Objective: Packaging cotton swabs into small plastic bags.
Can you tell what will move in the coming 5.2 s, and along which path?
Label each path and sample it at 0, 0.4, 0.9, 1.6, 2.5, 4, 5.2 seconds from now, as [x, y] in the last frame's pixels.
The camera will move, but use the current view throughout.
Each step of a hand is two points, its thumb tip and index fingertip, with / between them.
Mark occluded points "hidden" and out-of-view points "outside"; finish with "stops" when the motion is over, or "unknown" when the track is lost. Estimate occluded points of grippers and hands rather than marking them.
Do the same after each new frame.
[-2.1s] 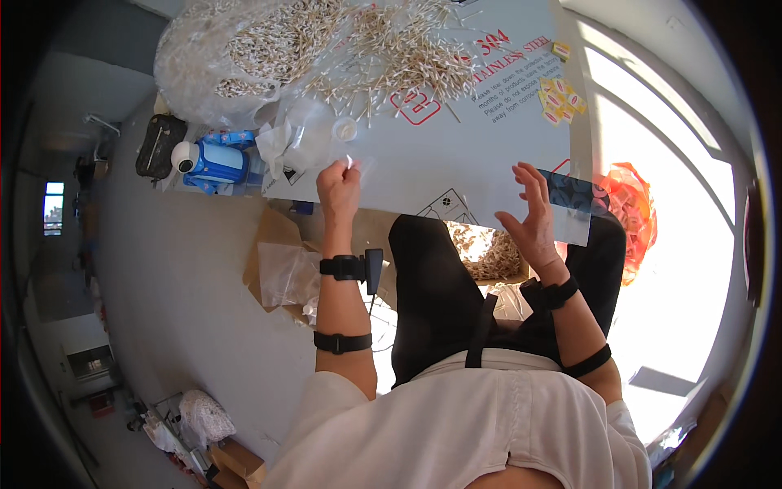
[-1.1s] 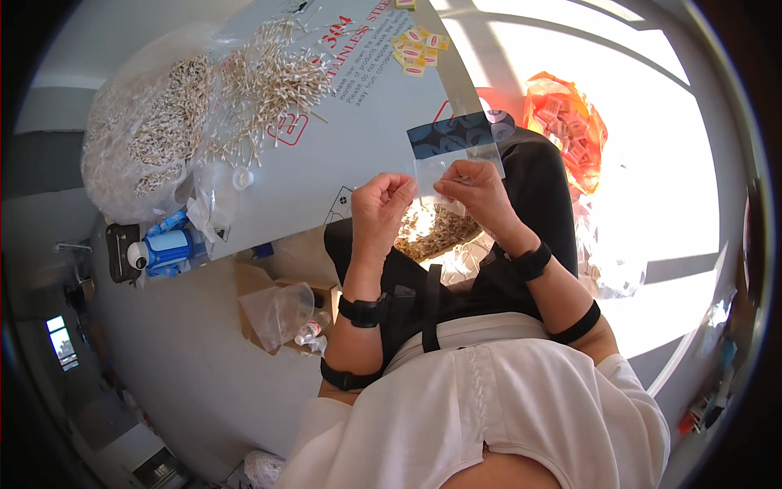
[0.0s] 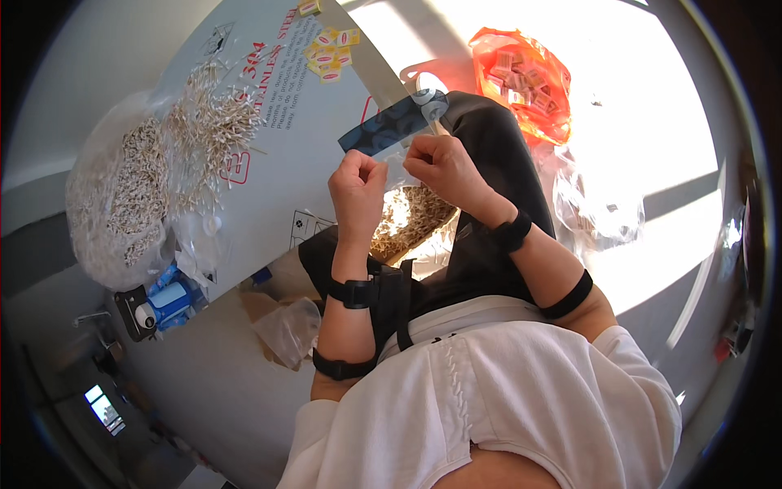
small clear plastic bag: [395, 159] [432, 121] [459, 83] [449, 93] [441, 110] [433, 108] [433, 108]
left hand: [384, 162]/[381, 168] [407, 123]/[409, 121] [437, 76]/[437, 70] [419, 90]/[424, 85] [373, 102]/[364, 103] [355, 210]/[351, 207] [260, 149]/[258, 153]
right hand: [405, 165]/[412, 166] [434, 143]/[433, 151] [452, 93]/[450, 101] [440, 107]/[439, 115] [434, 137]/[447, 143] [349, 135]/[351, 132] [346, 139]/[349, 135]

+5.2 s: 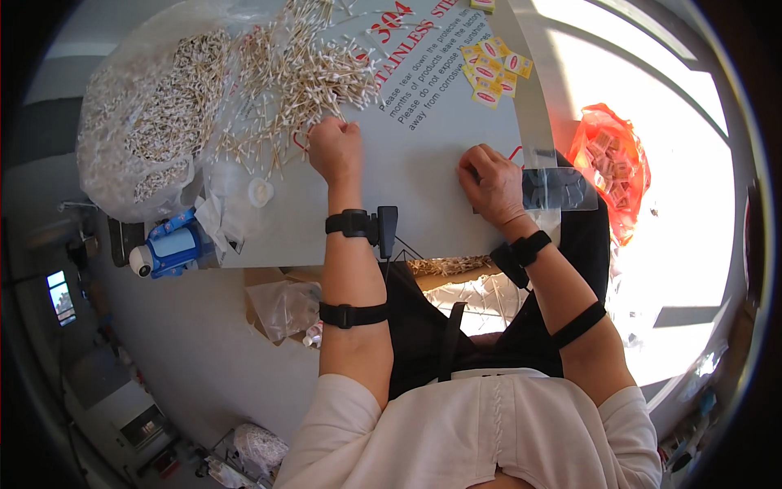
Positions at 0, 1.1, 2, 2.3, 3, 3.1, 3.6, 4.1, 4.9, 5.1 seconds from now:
single cotton swab: hidden [388, 171] [421, 200] [417, 201] [425, 202] [425, 202] [438, 192] stops
left hand: [349, 125]/[344, 128] [426, 251]/[427, 244] [368, 129]/[362, 130] [376, 143]/[370, 143] [397, 150]/[382, 149] [391, 146]/[377, 147] [380, 144]/[374, 145] [379, 143]/[372, 143] [391, 167]/[386, 157] [377, 124]/[368, 109]
right hand: [464, 168]/[471, 168] [440, 172]/[450, 167] [450, 203]/[450, 197] [447, 202]/[446, 197] [453, 201]/[452, 197] [453, 200]/[451, 196] [465, 195]/[463, 189] stops

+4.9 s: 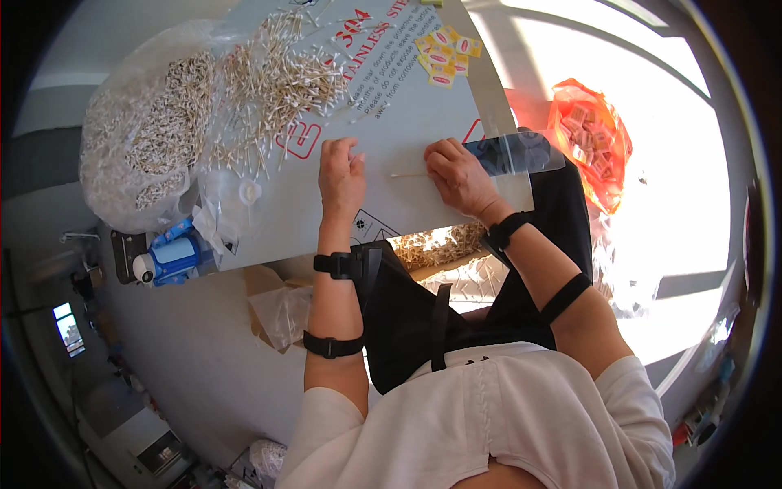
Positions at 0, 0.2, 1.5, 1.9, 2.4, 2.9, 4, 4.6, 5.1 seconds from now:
bunch of cotton swabs: hidden [332, 100] [372, 107] [377, 101] [413, 121] [415, 132] [402, 139] [419, 144] [412, 140]
left hand: [367, 157]/[361, 148] [352, 121]/[342, 108] [362, 141]/[356, 140] [380, 128]/[365, 104] [395, 138]/[390, 127] [423, 179]/[402, 134] [440, 172]/[420, 136] [390, 127]/[390, 117] [357, 159]/[357, 147]
right hand: [436, 172]/[434, 167] [433, 175]/[431, 169] [436, 178]/[438, 172] [436, 177]/[437, 173] [436, 178]/[436, 172] [432, 129]/[425, 104] [425, 130]/[422, 123] [457, 162]/[458, 160] [429, 111]/[433, 103]

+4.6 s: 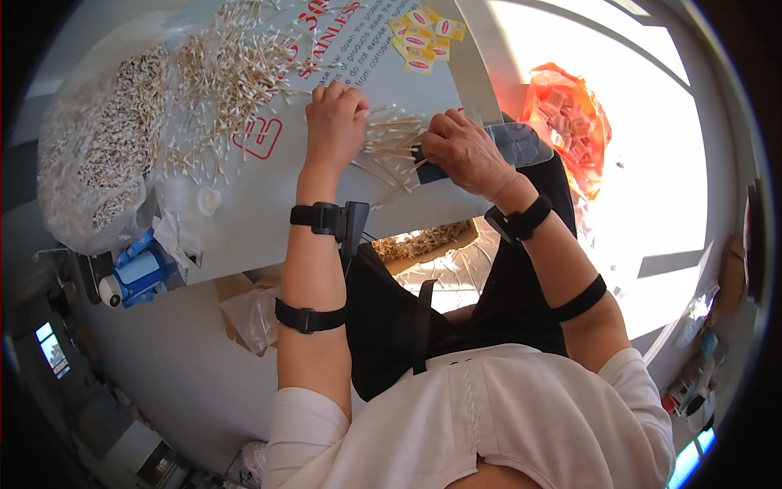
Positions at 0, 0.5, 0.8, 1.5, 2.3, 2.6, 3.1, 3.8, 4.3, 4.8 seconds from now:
bunch of cotton swabs: [392, 138] [385, 135] [385, 135] [386, 128] [402, 132] [400, 142] [408, 153] [412, 156] [413, 167] [410, 166]
left hand: [357, 118]/[357, 107] [322, 155]/[321, 142] [320, 162]/[316, 148] [368, 182]/[361, 157] [379, 144]/[379, 136] [385, 168]/[386, 162] [396, 159]/[396, 138] [384, 155]/[385, 151] [391, 156]/[387, 143] [376, 152]/[367, 140]
right hand: [434, 155]/[435, 154] [402, 99]/[406, 91] [401, 183]/[408, 170] [424, 142]/[422, 134] [436, 152]/[443, 141] [436, 131]/[431, 118] [441, 130]/[444, 126] [432, 147]/[430, 140] [453, 142]/[456, 141] [422, 110]/[421, 100]

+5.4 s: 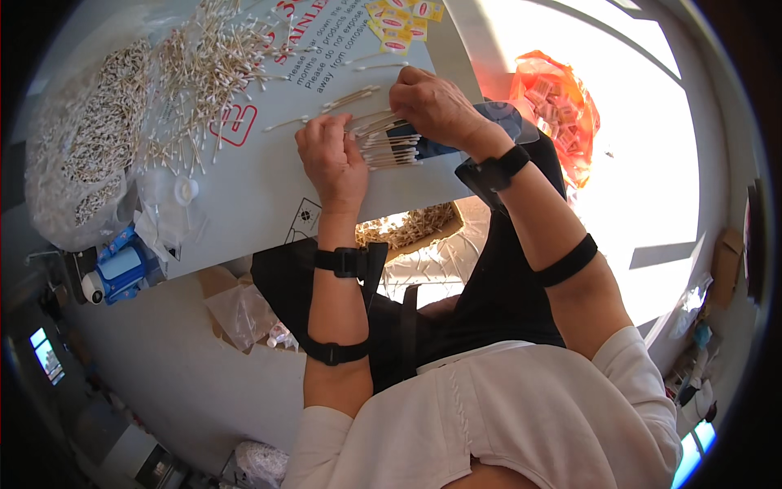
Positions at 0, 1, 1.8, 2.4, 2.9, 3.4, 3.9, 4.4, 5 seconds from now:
left hand: [349, 135]/[350, 117] [360, 121]/[359, 110] [371, 121]/[366, 96] [365, 117]/[370, 110] [356, 111]/[344, 90] [363, 150]/[364, 134] [367, 148]/[365, 142] [360, 147]/[356, 145] [373, 156]/[372, 149]
right hand: [400, 106]/[400, 102] [407, 106]/[402, 100] [418, 92]/[410, 71] [400, 94]/[397, 91] [406, 105]/[401, 83] [407, 126]/[406, 119] [410, 137]/[411, 133] [412, 140]/[414, 133] [420, 150]/[422, 141]

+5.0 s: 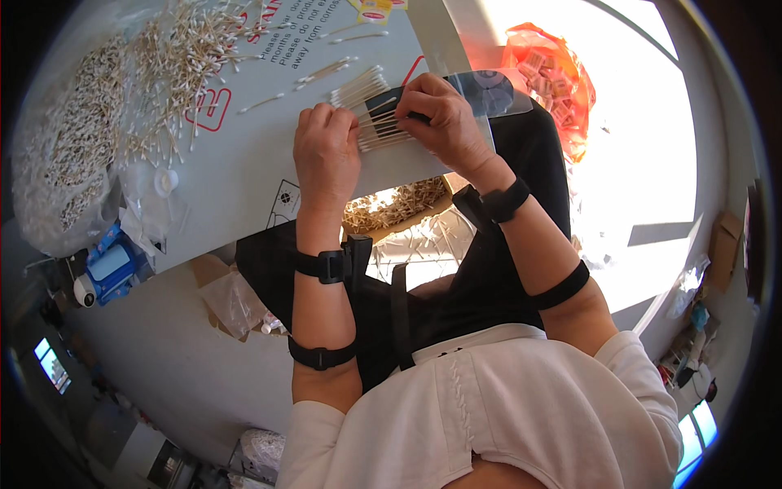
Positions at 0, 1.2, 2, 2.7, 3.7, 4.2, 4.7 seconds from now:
left hand: [354, 130]/[353, 123] [329, 101]/[305, 81] [332, 100]/[332, 93] [332, 100]/[331, 90] [327, 92]/[326, 90] [330, 94]/[330, 93] [334, 92]/[334, 90]
right hand: [405, 121]/[406, 113] [405, 69]/[403, 45] [376, 78]/[373, 67] [388, 71]/[377, 60] [374, 66]/[381, 63] [378, 73]/[383, 68] [385, 69]/[383, 71]

